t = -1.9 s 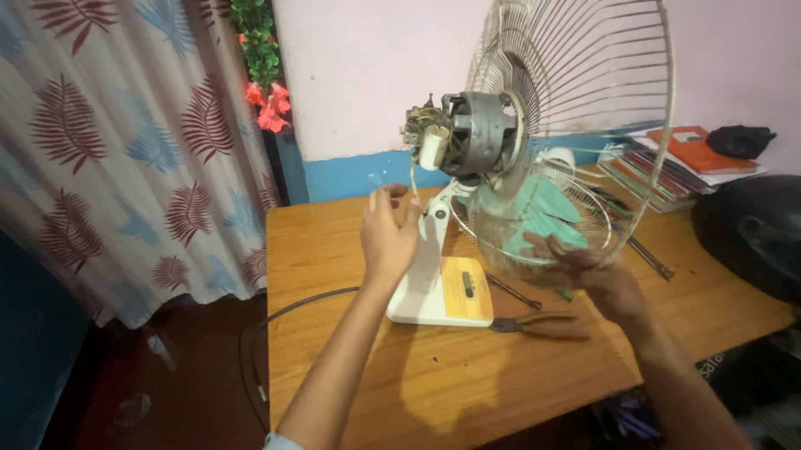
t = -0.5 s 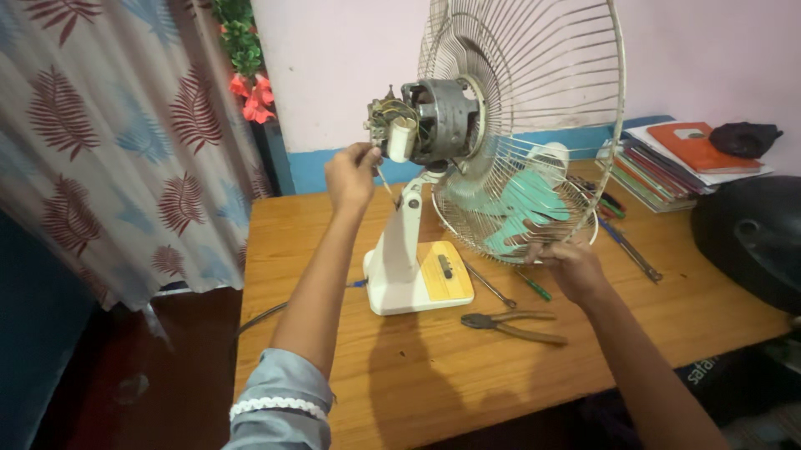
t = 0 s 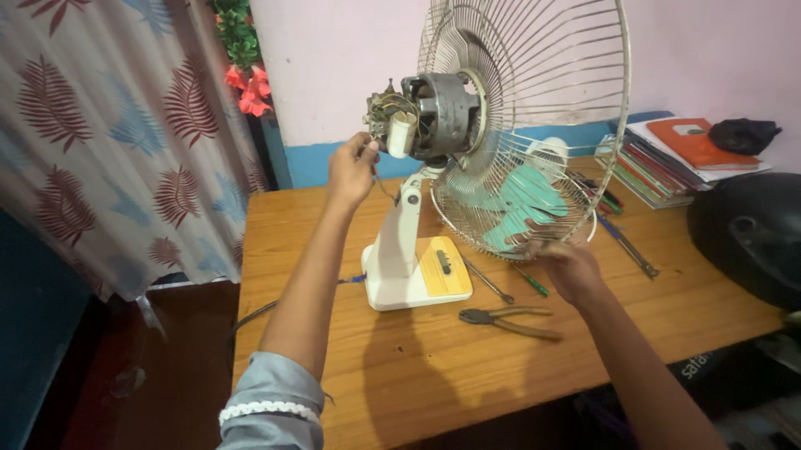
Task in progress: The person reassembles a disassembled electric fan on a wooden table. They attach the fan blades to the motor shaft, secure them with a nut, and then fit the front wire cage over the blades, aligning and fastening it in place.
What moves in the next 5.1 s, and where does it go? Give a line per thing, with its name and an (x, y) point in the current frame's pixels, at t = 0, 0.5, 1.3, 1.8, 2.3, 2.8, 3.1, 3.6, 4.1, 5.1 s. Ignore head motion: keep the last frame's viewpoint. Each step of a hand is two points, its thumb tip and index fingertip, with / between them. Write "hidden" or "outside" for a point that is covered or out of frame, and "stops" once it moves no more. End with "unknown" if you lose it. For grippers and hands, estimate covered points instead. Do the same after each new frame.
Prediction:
left hand: (377, 143)/(381, 147) (367, 141)/(371, 140) (377, 155)/(378, 157) (374, 149)/(375, 147) (378, 154)/(377, 149) (376, 152)/(376, 146) (372, 149)/(373, 147) (376, 152)/(377, 146) (380, 152)/(382, 146) (369, 124)/(370, 108)
right hand: (542, 251)/(538, 217) (548, 253)/(541, 232) (436, 304)/(432, 302) (388, 213)/(384, 211) (387, 192)/(383, 193) (383, 184)/(380, 186) (387, 180)/(383, 182) (384, 174)/(383, 165) (381, 179)/(381, 175) (385, 151)/(383, 147)

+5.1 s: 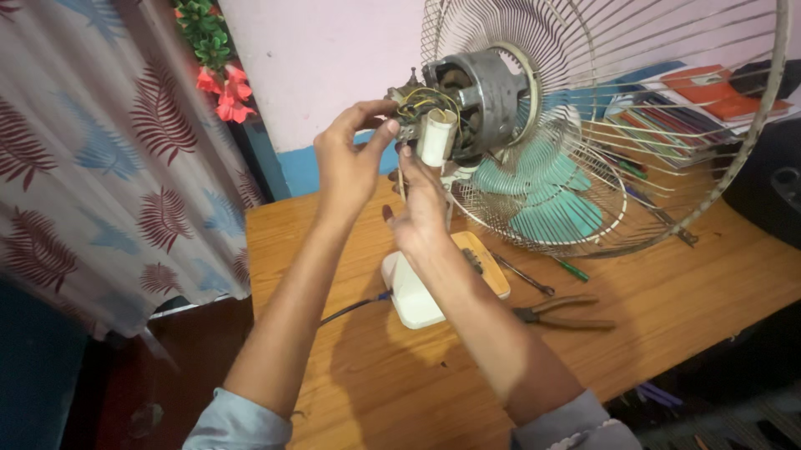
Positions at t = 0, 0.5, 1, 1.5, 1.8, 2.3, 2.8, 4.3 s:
electric table fan with exposed motor and rear cage: (486, 105) (487, 105) (485, 104) (473, 108) (468, 109) (448, 105) (452, 98) (493, 109)
green-handled screwdriver: (568, 266) (568, 266) (568, 266) (568, 266) (568, 266) (577, 274) (568, 265) (447, 175)
left hand: (393, 124)/(391, 103) (394, 129)/(390, 116) (401, 152)/(377, 134) (388, 142)/(383, 139) (388, 140)/(381, 138) (371, 140)/(367, 136) (378, 144)/(371, 136) (409, 153)/(403, 121)
right hand: (409, 154)/(404, 149) (406, 147)/(399, 147) (407, 158)/(395, 148) (436, 236)/(428, 228) (491, 295)/(486, 295) (577, 282)/(578, 278) (573, 268)/(568, 263) (454, 183)/(457, 168)

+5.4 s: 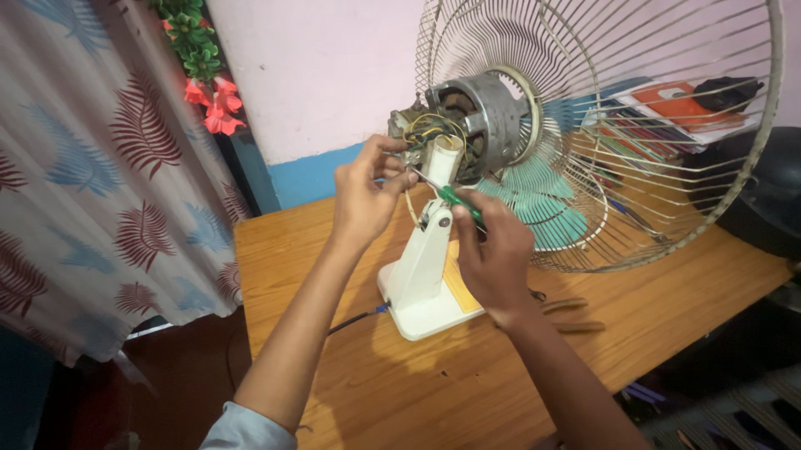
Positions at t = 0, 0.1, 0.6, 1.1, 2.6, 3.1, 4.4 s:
green-handled screwdriver: (451, 198) (449, 196) (435, 185) (438, 188) (441, 189) (432, 184) (446, 182)
right hand: (455, 207)/(461, 192) (454, 206)/(461, 192) (455, 201)/(460, 183) (434, 201)/(466, 214) (442, 179)/(452, 188) (438, 189)/(462, 192) (446, 163)/(440, 190)

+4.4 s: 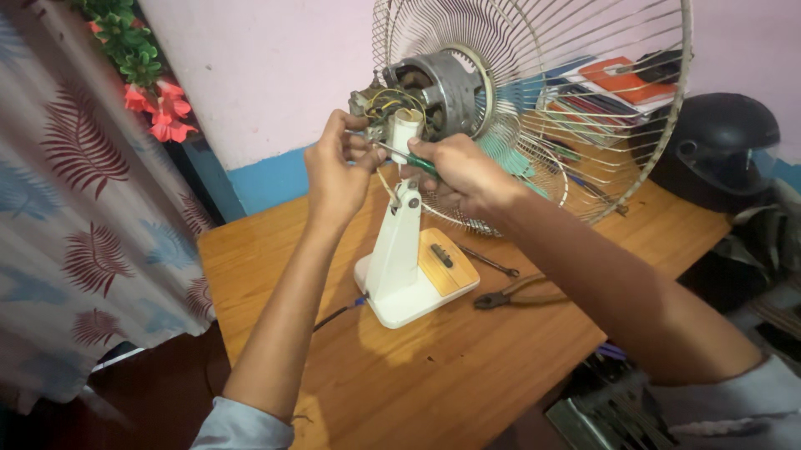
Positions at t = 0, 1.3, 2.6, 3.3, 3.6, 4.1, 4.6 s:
green-handled screwdriver: (414, 160) (408, 157) (387, 153) (396, 155) (390, 151) (402, 168) (412, 165)
right hand: (413, 143)/(409, 170) (404, 162)/(427, 171) (414, 169)/(416, 169) (397, 159)/(407, 170) (408, 167)/(415, 167) (403, 151)/(390, 175) (412, 166)/(416, 171)

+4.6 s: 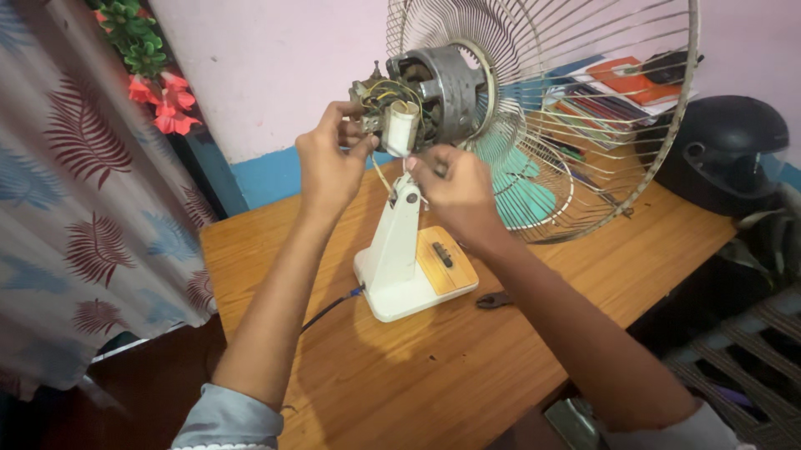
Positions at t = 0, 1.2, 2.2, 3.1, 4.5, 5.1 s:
green-handled screwdriver: (411, 159) (397, 148) (396, 147) (393, 144) (386, 142) (401, 155)
left hand: (372, 138)/(361, 111) (370, 140)/(335, 102) (362, 141)/(340, 110) (371, 146)/(356, 100) (370, 142)/(360, 109) (371, 139)/(362, 115)
right hand: (410, 160)/(415, 165) (397, 149)/(405, 149) (394, 152)/(413, 140) (392, 157)/(408, 150) (399, 157)/(407, 150) (401, 139)/(401, 154)

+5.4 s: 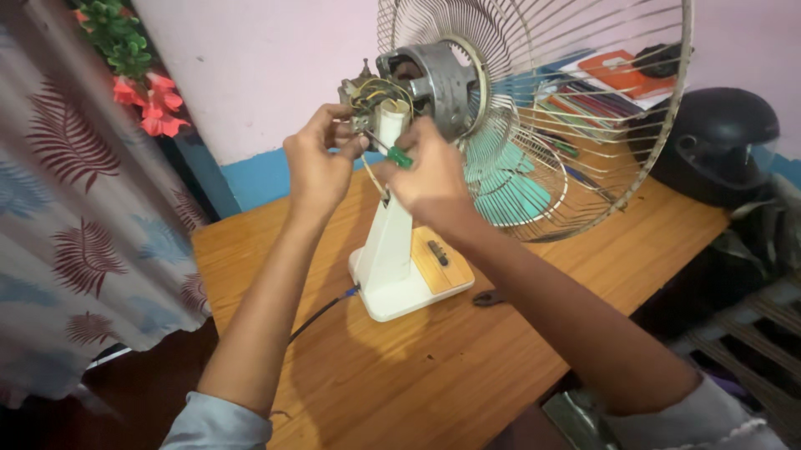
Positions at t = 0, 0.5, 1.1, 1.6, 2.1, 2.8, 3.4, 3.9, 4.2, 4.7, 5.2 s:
green-handled screwdriver: (396, 154) (375, 146) (390, 160) (373, 139) (395, 175) (420, 217) (377, 174) (383, 176) (391, 169) (383, 185) (387, 188)
left hand: (362, 138)/(353, 113) (364, 139)/(349, 114) (358, 139)/(343, 114) (353, 144)/(343, 106) (340, 119)/(335, 106) (385, 168)/(361, 157) (366, 193)/(365, 186) (353, 177)/(357, 169) (354, 169)/(352, 163) (349, 145)/(351, 154) (351, 144)/(355, 140)
right hand: (387, 150)/(405, 138) (390, 160)/(400, 150) (391, 144)/(390, 159) (399, 162)/(399, 153) (391, 170)/(402, 163) (403, 225)/(416, 218) (355, 171)/(359, 163) (361, 173)/(369, 182) (368, 161)/(374, 174) (366, 181)/(371, 171) (368, 183)/(370, 192)

